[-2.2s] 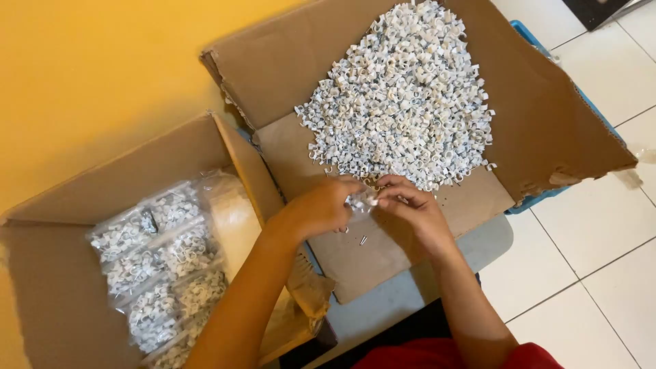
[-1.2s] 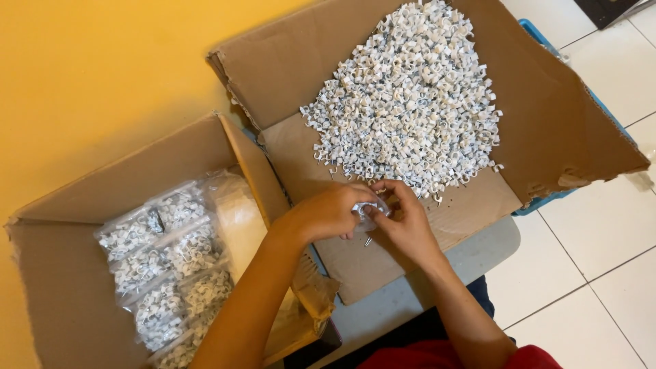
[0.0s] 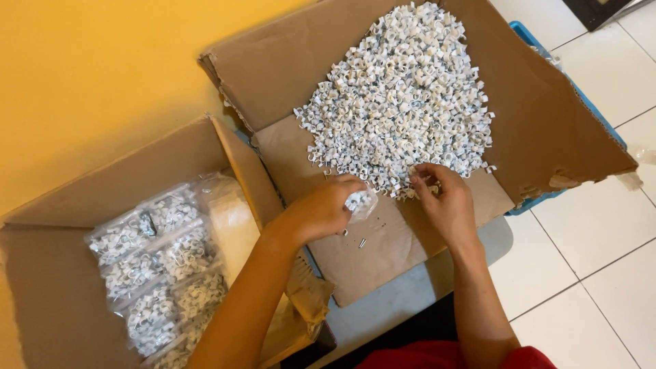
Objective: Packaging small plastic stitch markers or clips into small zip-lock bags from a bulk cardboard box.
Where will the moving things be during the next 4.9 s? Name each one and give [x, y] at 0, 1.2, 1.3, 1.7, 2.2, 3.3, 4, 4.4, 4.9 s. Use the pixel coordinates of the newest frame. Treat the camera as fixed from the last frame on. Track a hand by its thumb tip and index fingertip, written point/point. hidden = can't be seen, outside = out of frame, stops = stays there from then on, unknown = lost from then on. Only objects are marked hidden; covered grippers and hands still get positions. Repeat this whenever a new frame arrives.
small clear zip-lock bag of clips: [360, 203] [359, 204] [359, 204] [358, 209] [355, 209] [356, 204] [353, 197] [354, 190] [354, 197]
small white plastic clip: hidden [390, 183] [389, 183] [371, 205] hidden hidden hidden hidden hidden
left hand: [343, 210]/[363, 188] [339, 207]/[368, 189] [339, 207]/[367, 188] [345, 215]/[374, 195] [337, 211]/[362, 194] [341, 210]/[364, 187] [338, 214]/[362, 180] [339, 205]/[361, 167] [337, 213]/[361, 173]
right hand: [410, 180]/[415, 168] [390, 186]/[388, 177] [390, 186]/[389, 176] [369, 211]/[379, 200] [431, 169]/[430, 165] [400, 190]/[405, 188] [424, 187]/[425, 179] [412, 195]/[420, 190] [419, 196]/[420, 187]

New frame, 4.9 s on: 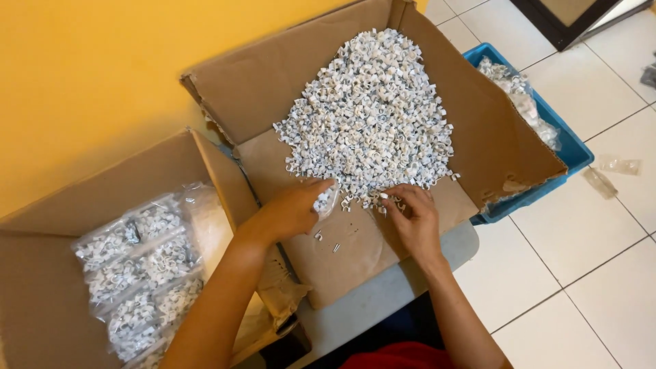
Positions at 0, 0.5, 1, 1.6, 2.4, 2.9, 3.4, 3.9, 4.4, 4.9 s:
small clear zip-lock bag of clips: [325, 202] [326, 222] [329, 221] [328, 226] [328, 219] stops
small white plastic clip: [384, 196] [330, 217] hidden hidden hidden hidden hidden hidden hidden hidden
left hand: [308, 217]/[332, 180] [317, 229]/[341, 202] [311, 223]/[328, 219] [307, 224]/[335, 220] [309, 218]/[330, 214] [318, 221]/[333, 215] [310, 236]/[333, 213] [312, 229]/[331, 208] [310, 229]/[328, 207] [312, 223]/[329, 209]
right hand: [383, 200]/[383, 192] [334, 221]/[334, 214] [338, 233]/[338, 229] [380, 188]/[381, 180] [417, 171]/[417, 163] [384, 190]/[385, 183] [354, 202]/[356, 195] [419, 158]/[422, 156] [403, 186]/[399, 186] [348, 224]/[348, 212]

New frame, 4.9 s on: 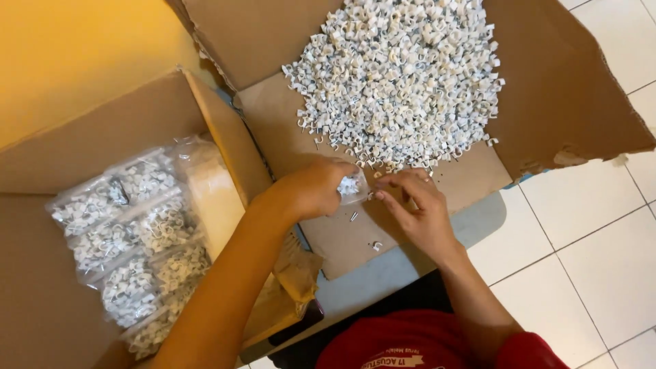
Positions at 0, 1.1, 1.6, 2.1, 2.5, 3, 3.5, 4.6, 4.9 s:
left hand: [333, 193]/[350, 176] [322, 191]/[340, 176] [321, 189]/[341, 171] [331, 201]/[356, 172] [320, 190]/[344, 167] [323, 184]/[344, 169] [323, 187]/[344, 172] [332, 211]/[352, 170] [328, 205]/[351, 166]
right hand: [375, 196]/[376, 182] [400, 189]/[404, 179] [398, 171]/[398, 166] [407, 123]/[411, 112] [404, 127]/[409, 116] [409, 112]/[412, 107] [409, 83]/[415, 70] [357, 177]/[359, 167] [423, 86]/[432, 81]

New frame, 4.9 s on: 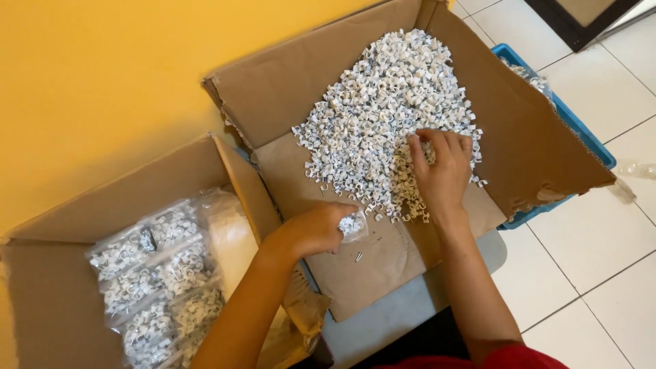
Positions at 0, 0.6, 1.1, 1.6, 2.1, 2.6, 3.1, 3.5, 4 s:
right hand: [408, 137]/[415, 134] [403, 143]/[406, 136] [423, 135]/[427, 132] [408, 139]/[414, 134] [408, 170]/[402, 163] [356, 220]/[351, 218] [422, 129]/[422, 126] [415, 125]/[415, 127] [414, 132]/[414, 130]

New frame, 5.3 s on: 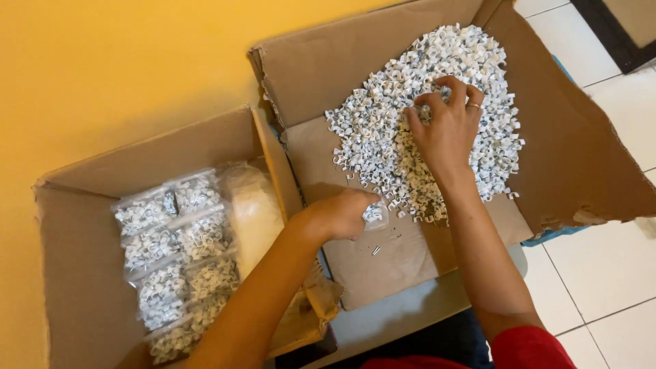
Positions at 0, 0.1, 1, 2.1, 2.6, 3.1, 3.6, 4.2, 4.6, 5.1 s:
small clear zip-lock bag of clips: [374, 214] [374, 214] [375, 214] [381, 215] [398, 194] [389, 203] [385, 215] [385, 212] [386, 224] [395, 221]
left hand: [353, 227]/[376, 201] [352, 227]/[376, 200] [352, 225]/[375, 198] [367, 219]/[383, 197] [386, 199]/[404, 170] [382, 200]/[406, 179] [373, 209]/[388, 195] [377, 205]/[375, 204] [379, 211]/[379, 209] [391, 218]/[386, 211]
right hand: [411, 109]/[420, 105] [415, 108]/[420, 107] [413, 114]/[418, 111] [404, 206]/[407, 198] [415, 208]/[407, 203] [400, 213]/[396, 213] [400, 216]/[401, 213] [420, 204]/[395, 203] [396, 222]/[398, 217] [399, 217]/[406, 217]

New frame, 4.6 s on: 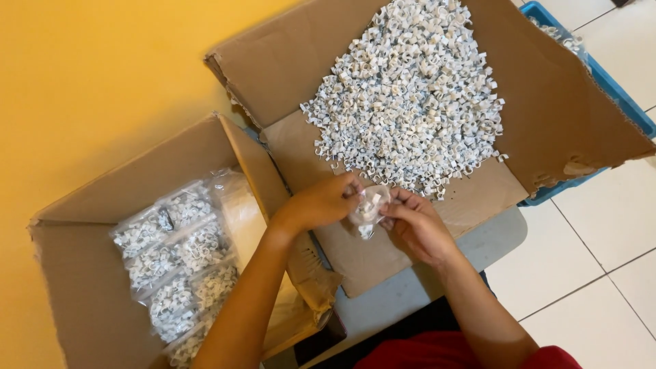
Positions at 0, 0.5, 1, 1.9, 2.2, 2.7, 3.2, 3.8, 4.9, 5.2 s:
small clear zip-lock bag of clips: [369, 209] [377, 204] [373, 200] [368, 197] [369, 208] [378, 204] [363, 192] [346, 205] [371, 196] [376, 193]
left hand: [359, 198]/[361, 195] [370, 203]/[369, 196] [351, 186]/[340, 179] [340, 200]/[328, 187] [355, 212]/[350, 207] [341, 195]/[358, 205] [361, 202]/[354, 205] [335, 193]/[328, 196] [353, 215]/[336, 199] [358, 200]/[371, 185]
right hand: [378, 206]/[380, 200] [381, 200]/[387, 199] [387, 197]/[403, 195] [382, 189]/[393, 176] [384, 203]/[376, 194] [420, 193]/[396, 179] [372, 178]/[383, 180] [372, 176]/[383, 174] [389, 193]/[386, 192] [402, 194]/[401, 189]

